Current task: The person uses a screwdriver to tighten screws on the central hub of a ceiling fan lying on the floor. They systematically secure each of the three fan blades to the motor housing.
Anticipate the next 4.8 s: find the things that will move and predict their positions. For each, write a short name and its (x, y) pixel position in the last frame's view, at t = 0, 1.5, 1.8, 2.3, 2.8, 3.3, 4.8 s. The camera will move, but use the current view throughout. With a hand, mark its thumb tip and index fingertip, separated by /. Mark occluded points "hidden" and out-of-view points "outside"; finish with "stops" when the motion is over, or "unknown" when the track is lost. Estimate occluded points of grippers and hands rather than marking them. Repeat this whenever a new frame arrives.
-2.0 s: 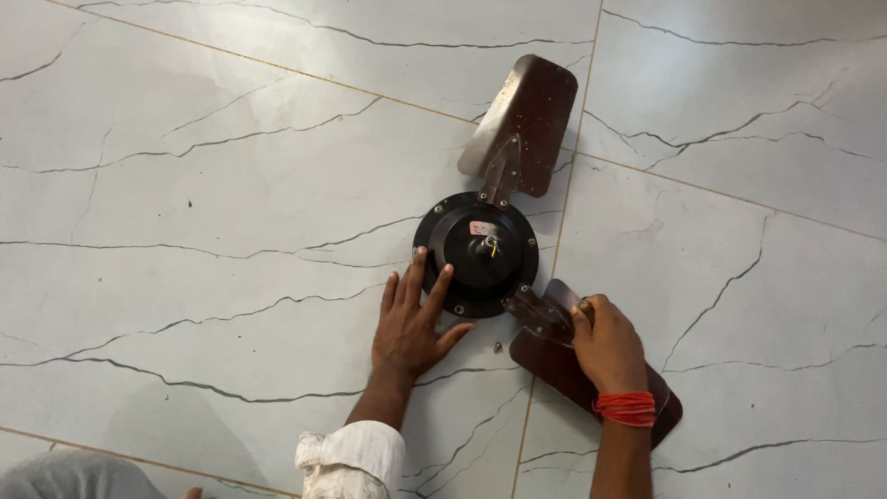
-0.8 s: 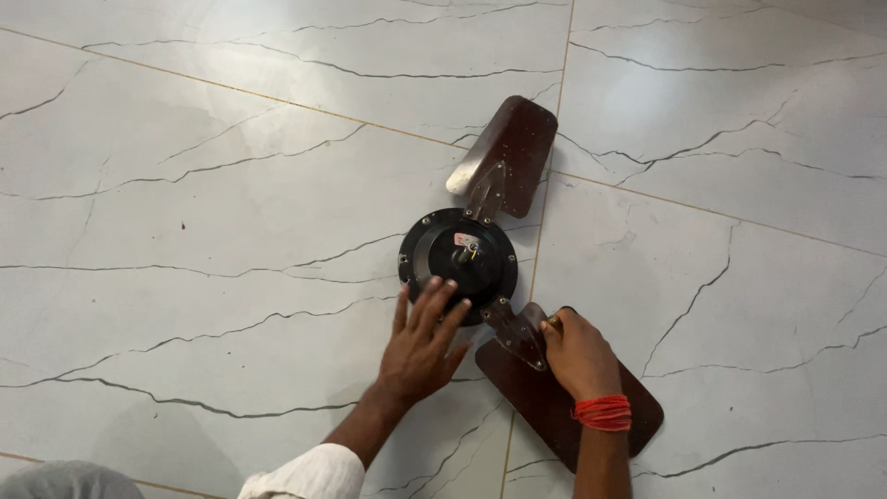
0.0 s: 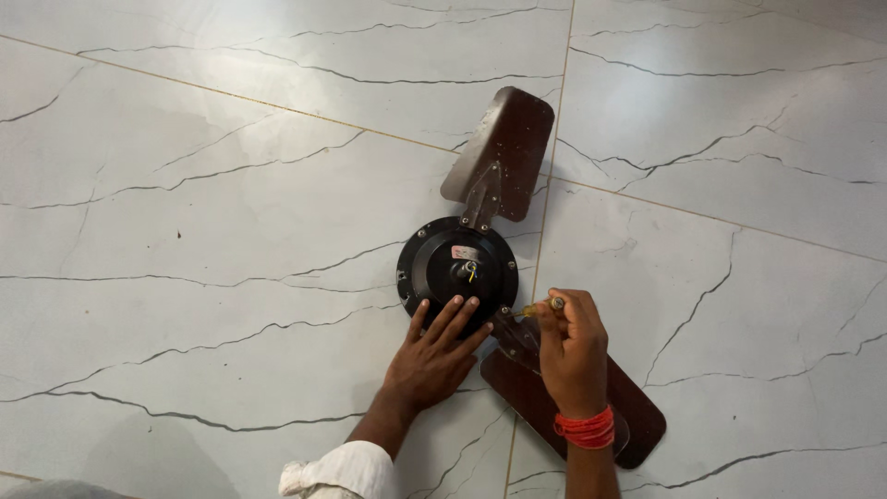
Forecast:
left hand: (474, 357)/(488, 326) (486, 387)/(489, 334) (488, 388)/(490, 335) (479, 389)/(489, 335) (486, 385)/(491, 331) stops
right hand: (541, 302)/(545, 292) (532, 317)/(545, 301) (535, 316)/(545, 299) (537, 315)/(550, 314) (532, 319)/(541, 321) (540, 315)/(549, 313) (540, 313)/(554, 326)

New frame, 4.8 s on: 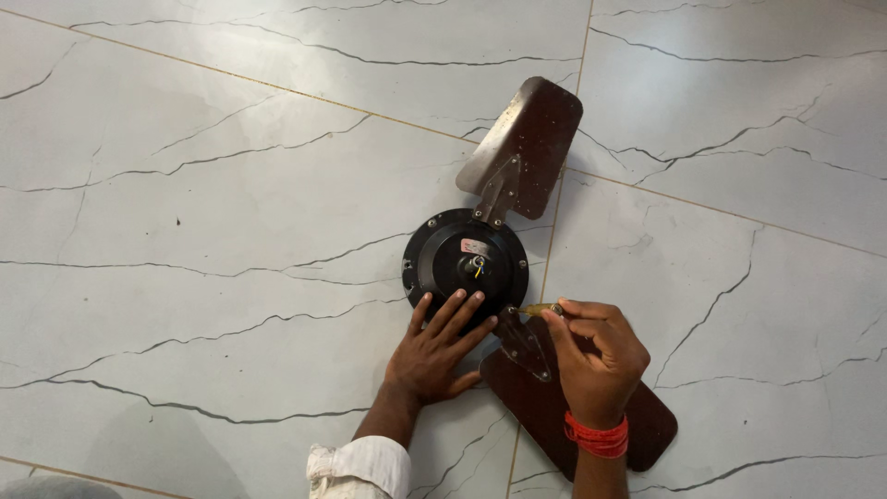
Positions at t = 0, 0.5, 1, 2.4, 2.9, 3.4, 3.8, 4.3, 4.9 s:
yellow-handled screwdriver: (539, 309) (539, 307) (540, 307) (547, 310) (488, 377) (528, 407) (520, 361) (535, 331) (572, 323)
right hand: (549, 311)/(564, 325) (550, 312)/(559, 322) (545, 311)/(554, 312) (563, 317)/(561, 312) (524, 332)/(523, 315) (528, 379)/(552, 376) (522, 382)/(528, 371) (534, 346)/(539, 331) (573, 326)/(604, 297)

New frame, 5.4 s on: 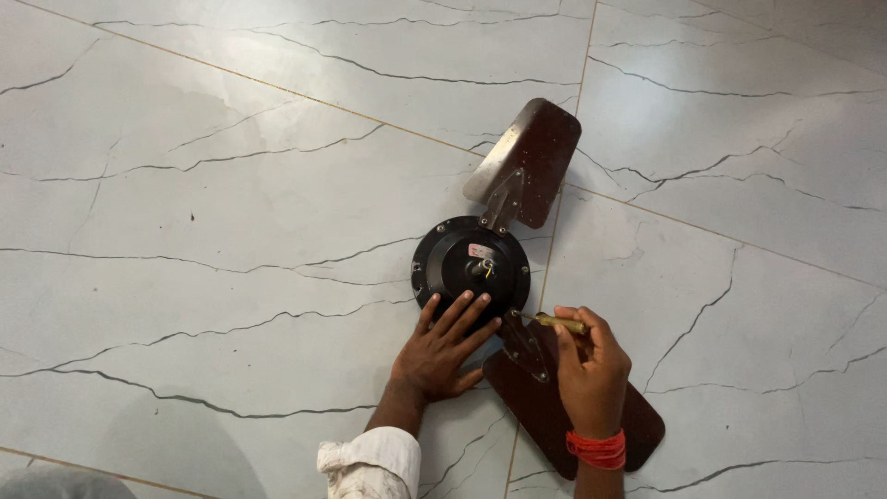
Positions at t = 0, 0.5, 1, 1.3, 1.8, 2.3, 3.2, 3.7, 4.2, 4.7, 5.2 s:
yellow-handled screwdriver: (554, 322) (542, 335) (550, 341) (548, 325) (545, 320) stops
right hand: (561, 326)/(573, 308) (551, 319)/(563, 308) (545, 326)/(563, 310) (543, 320)/(552, 310) (547, 320)/(562, 308) (545, 322)/(556, 309) (547, 321)/(557, 316) (551, 319)/(561, 320) (554, 320)/(560, 312) (559, 321)/(562, 315) (551, 322)/(557, 311)

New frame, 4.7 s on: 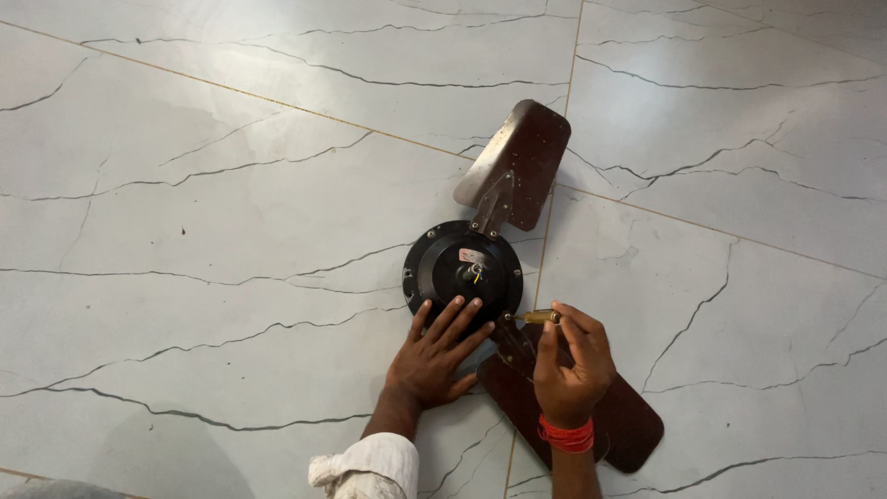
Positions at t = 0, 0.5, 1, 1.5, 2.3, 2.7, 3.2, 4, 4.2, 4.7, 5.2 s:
yellow-handled screwdriver: (538, 317) (534, 320) (532, 320) (539, 321) (570, 327) (536, 336) (518, 340) (549, 334) (573, 333) (569, 333) (560, 337)
brown fan blade: (541, 396) (541, 396) (541, 396) (541, 396) (541, 396) (541, 397) (541, 397) (569, 409) (592, 402) (610, 382) (599, 387)
right hand: (550, 320)/(554, 314) (543, 321)/(548, 310) (538, 327)/(548, 308) (543, 320)/(553, 303) (581, 319)/(582, 295) (500, 346)/(525, 327) (494, 347)/(514, 339) (521, 345)/(542, 343) (546, 340)/(566, 333) (551, 340)/(565, 326) (544, 341)/(559, 331)

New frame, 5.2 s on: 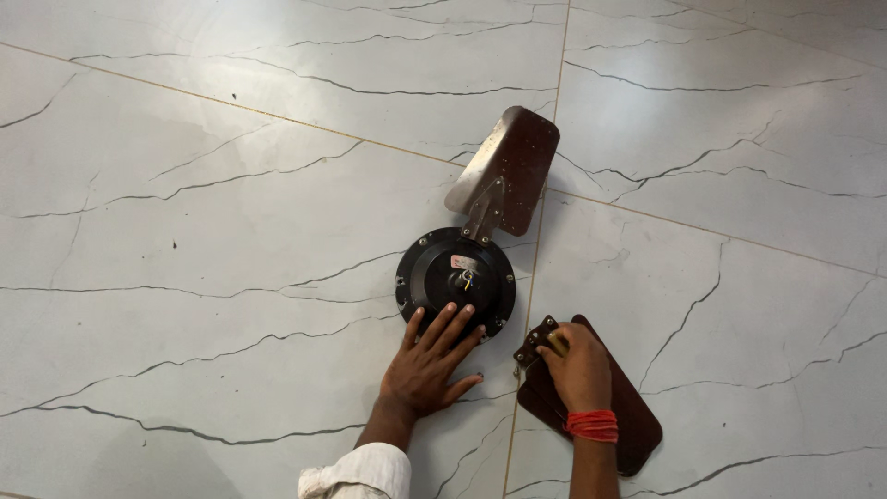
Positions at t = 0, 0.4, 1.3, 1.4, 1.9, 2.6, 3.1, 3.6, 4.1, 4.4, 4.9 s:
yellow-handled screwdriver: (557, 341) (527, 345) (487, 363) (483, 366) (555, 310) (533, 320) stops
left hand: (482, 379)/(481, 328) (476, 373)/(480, 327) (477, 369)/(473, 318) (474, 370)/(472, 317) (473, 364)/(475, 316) (470, 361)/(480, 321) stops
right hand: (541, 345)/(556, 335) (509, 340)/(518, 299) (475, 364)/(482, 328) (475, 372)/(479, 343) (550, 321)/(554, 307) (533, 325)/(548, 303) (523, 327)/(539, 317) (528, 325)/(538, 316) (525, 327)/(536, 312) (527, 324)/(544, 312) (525, 323)/(532, 308)

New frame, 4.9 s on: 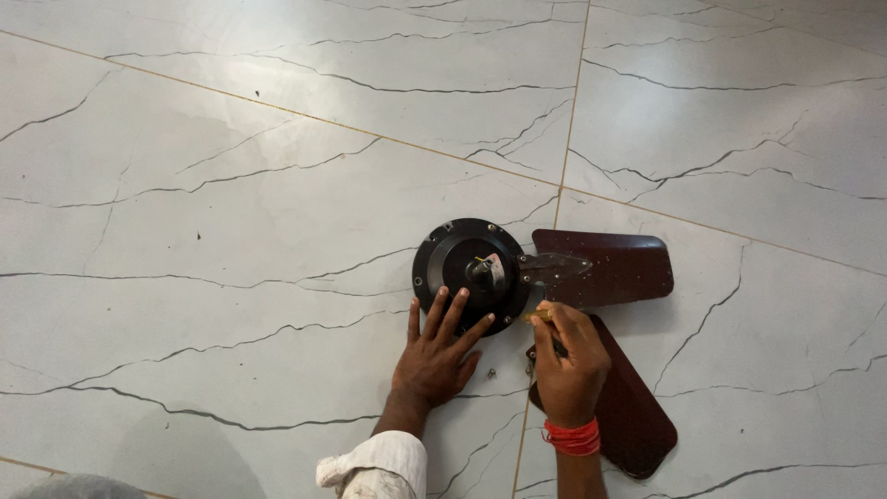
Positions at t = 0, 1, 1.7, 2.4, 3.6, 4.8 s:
yellow-handled screwdriver: (538, 316) (534, 319) (536, 320) (538, 323) (554, 322) (546, 319)
left hand: (478, 356)/(492, 317) (479, 356)/(494, 319) (478, 355)/(493, 320) (461, 346)/(492, 322) (470, 348)/(470, 345) (472, 345)/(474, 340)
right hand: (536, 317)/(543, 302) (527, 321)/(537, 302) (536, 322)/(540, 298) (532, 327)/(538, 301) (540, 318)/(563, 293) (533, 320)/(554, 293)

